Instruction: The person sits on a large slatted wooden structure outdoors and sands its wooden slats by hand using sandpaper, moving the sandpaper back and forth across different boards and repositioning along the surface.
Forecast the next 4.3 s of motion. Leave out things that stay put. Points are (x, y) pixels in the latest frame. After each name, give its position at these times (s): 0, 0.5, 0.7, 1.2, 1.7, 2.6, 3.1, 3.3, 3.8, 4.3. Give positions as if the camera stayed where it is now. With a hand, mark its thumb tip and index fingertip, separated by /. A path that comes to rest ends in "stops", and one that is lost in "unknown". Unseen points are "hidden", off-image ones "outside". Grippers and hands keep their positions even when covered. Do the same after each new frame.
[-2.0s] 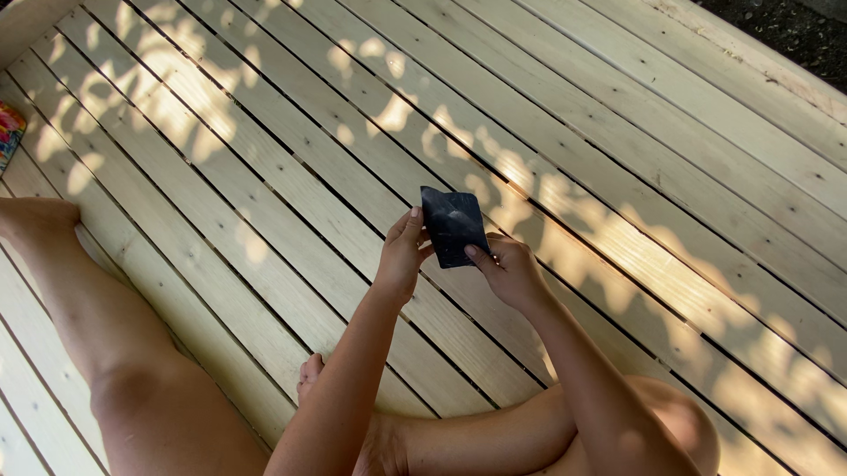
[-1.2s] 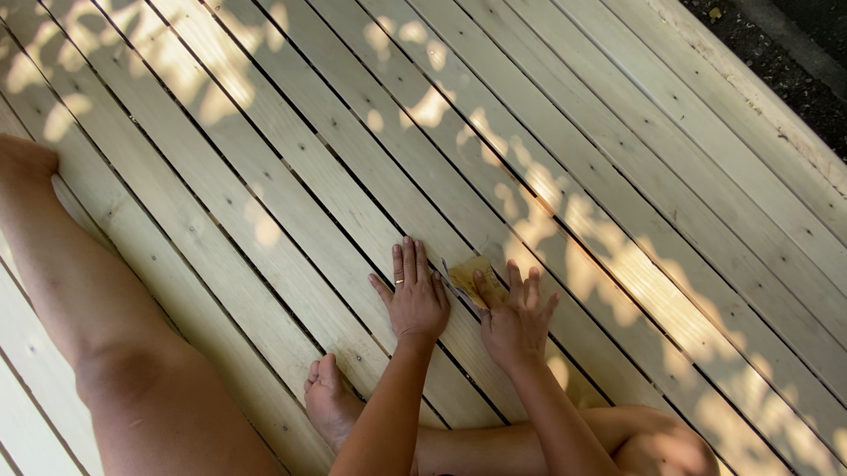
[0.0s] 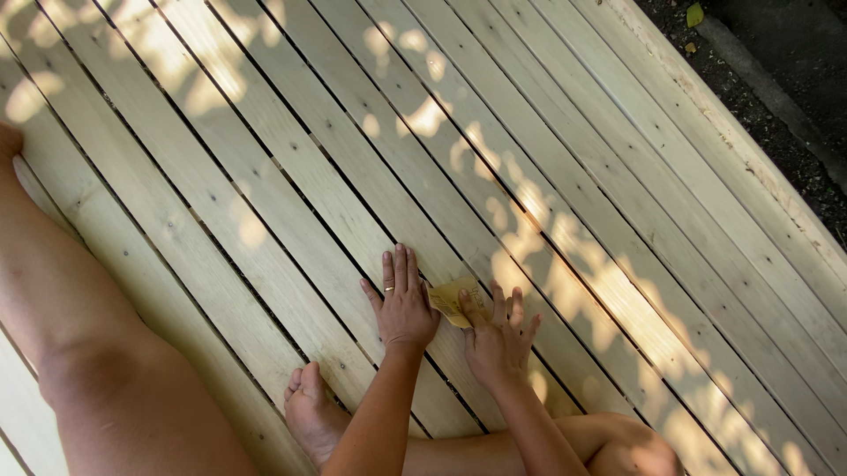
sandpaper sheet, black with tan backing: (459, 301) (449, 276) (460, 295) (468, 297) (442, 276) (397, 263) (480, 254) (472, 255) (410, 271) (442, 267)
left hand: (423, 284)/(407, 248) (422, 285)/(407, 249) (422, 283)/(406, 248) (423, 284)/(407, 248) (384, 285)/(368, 249) (399, 286)/(375, 251) stops
right hand: (468, 318)/(457, 284) (460, 305)/(458, 279) (463, 315)/(459, 282) (477, 318)/(470, 287) (449, 309)/(444, 280) (420, 289)/(411, 256) (474, 278)/(467, 288) (468, 283)/(471, 297) (432, 293)/(438, 279) (452, 293)/(456, 296)

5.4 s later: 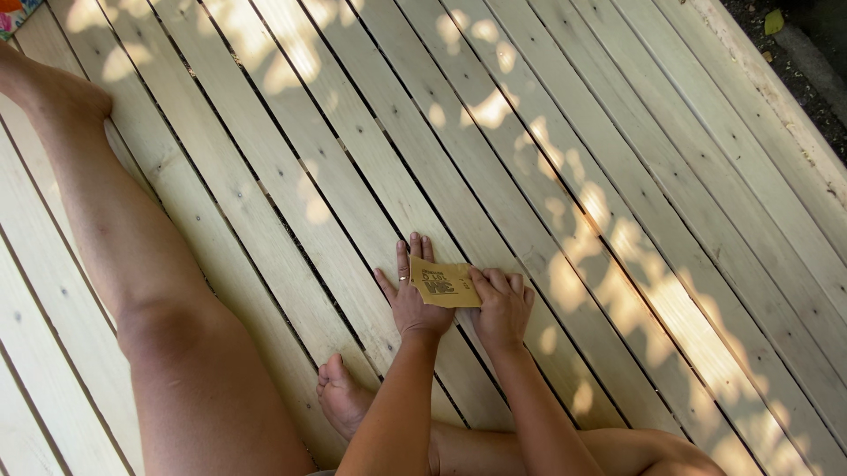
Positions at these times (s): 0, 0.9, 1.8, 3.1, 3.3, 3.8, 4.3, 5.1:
sandpaper sheet, black with tan backing: (447, 283) (463, 297) (629, 249) (489, 251) (498, 240) (500, 227) (504, 238) (513, 233)
left hand: (450, 288)/(423, 240) (451, 293)/(422, 243) (432, 276)/(419, 236) (455, 281)/(452, 242) stops
right hand: (478, 304)/(473, 274) (476, 300)/(474, 272) (581, 275)/(591, 266) (494, 288)/(508, 258) (500, 281)/(513, 252) (506, 279)/(519, 254) (508, 282)/(520, 257) (517, 283)/(530, 257)

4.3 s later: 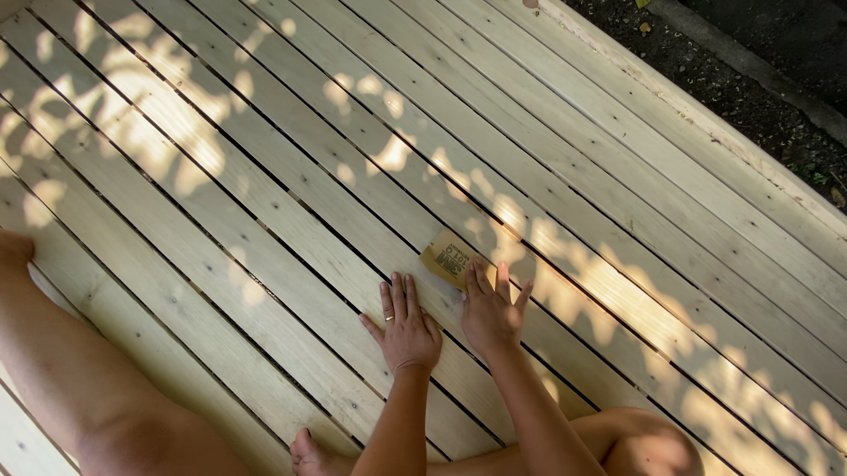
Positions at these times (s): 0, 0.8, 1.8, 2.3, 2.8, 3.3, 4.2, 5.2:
sandpaper sheet, black with tan backing: (453, 259) (460, 252) (449, 292) (446, 279) (451, 258) (454, 257) (440, 277) (442, 260)
right hand: (468, 299)/(473, 272) (477, 298)/(482, 269) (467, 318)/(469, 287) (463, 312)/(466, 280) (467, 301)/(473, 272) (469, 306)/(475, 276) (459, 309)/(462, 279) (462, 297)/(465, 268)

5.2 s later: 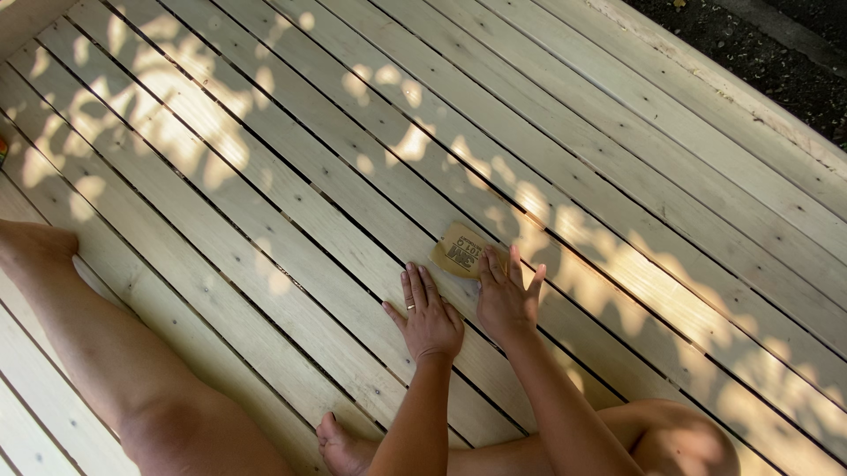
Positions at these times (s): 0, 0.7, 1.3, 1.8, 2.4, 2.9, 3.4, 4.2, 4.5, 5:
sandpaper sheet, black with tan backing: (463, 251) (476, 280) (485, 270) (422, 259) (442, 279) (434, 320) (440, 306) (438, 280) (436, 279) (437, 260)
left hand: (442, 301)/(420, 267) (442, 305)/(421, 269) (443, 279)/(417, 255) (439, 277)/(439, 249) (470, 300)/(463, 268) (461, 323)/(458, 292) (465, 314)/(464, 281) (466, 287)/(461, 258) (465, 283)/(457, 253) (460, 277)/(456, 246)
right hand: (484, 288)/(487, 259) (491, 309)/(492, 276) (497, 306)/(496, 295) (518, 266)/(506, 261) (515, 264)/(512, 255) (513, 263)/(510, 253) (513, 256)/(510, 244) (523, 253)/(520, 240) (517, 256)/(514, 242) (515, 256)/(511, 242)

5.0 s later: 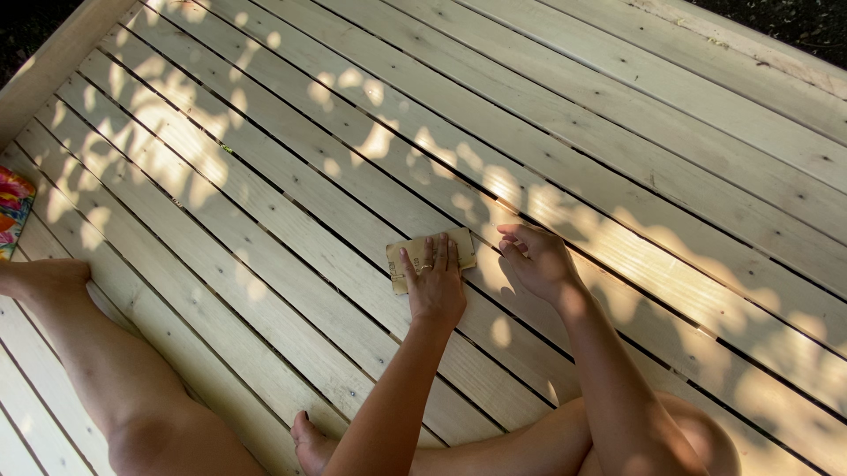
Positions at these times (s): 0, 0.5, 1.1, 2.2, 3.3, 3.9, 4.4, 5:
sandpaper sheet, black with tan backing: (430, 259) (454, 258) (438, 260) (415, 259) (417, 257) (417, 256) (429, 253) (430, 253)
left hand: (454, 275)/(449, 243) (471, 291)/(471, 256) (465, 275)/(459, 246) (459, 254)/(459, 234) (462, 263)/(461, 254) (465, 269)/(465, 263) (471, 269)/(469, 257) (475, 273)/(478, 267)

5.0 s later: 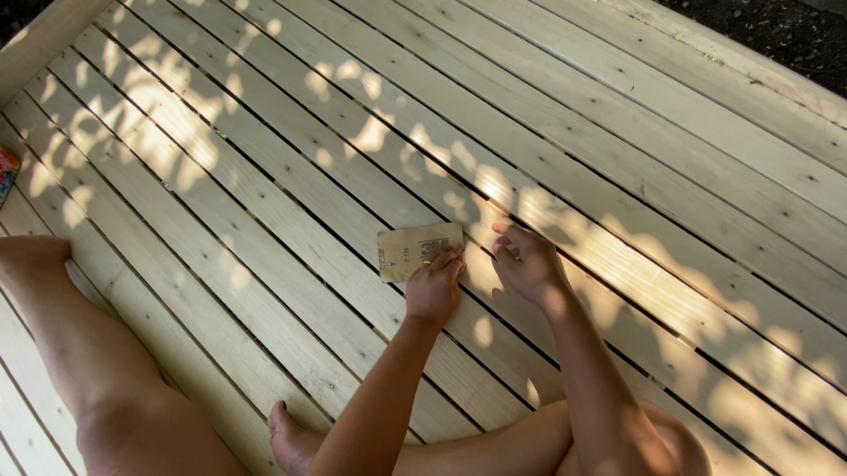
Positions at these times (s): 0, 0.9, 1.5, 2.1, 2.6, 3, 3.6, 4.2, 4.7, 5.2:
sandpaper sheet, black with tan backing: (420, 251) (412, 236) (435, 267) (403, 237) (415, 264) (410, 251) (407, 264) (393, 247) (416, 278) (387, 255)
left hand: (464, 273)/(467, 268) (456, 266)/(460, 260) (462, 277)/(466, 275) (440, 273)/(445, 266) (444, 270)/(451, 260) (455, 268)/(457, 264) (440, 271)/(445, 266) (435, 273)/(438, 272) (446, 281)/(448, 275) (433, 272)/(437, 264)
right hand: (499, 246)/(496, 227) (493, 249)/(493, 228) (494, 249)/(494, 228) (493, 251)/(496, 229) (486, 250)/(490, 225) (484, 256)/(491, 232) (493, 247)/(496, 224) (489, 251)/(498, 222) (497, 237)/(521, 195) (499, 236)/(526, 190)

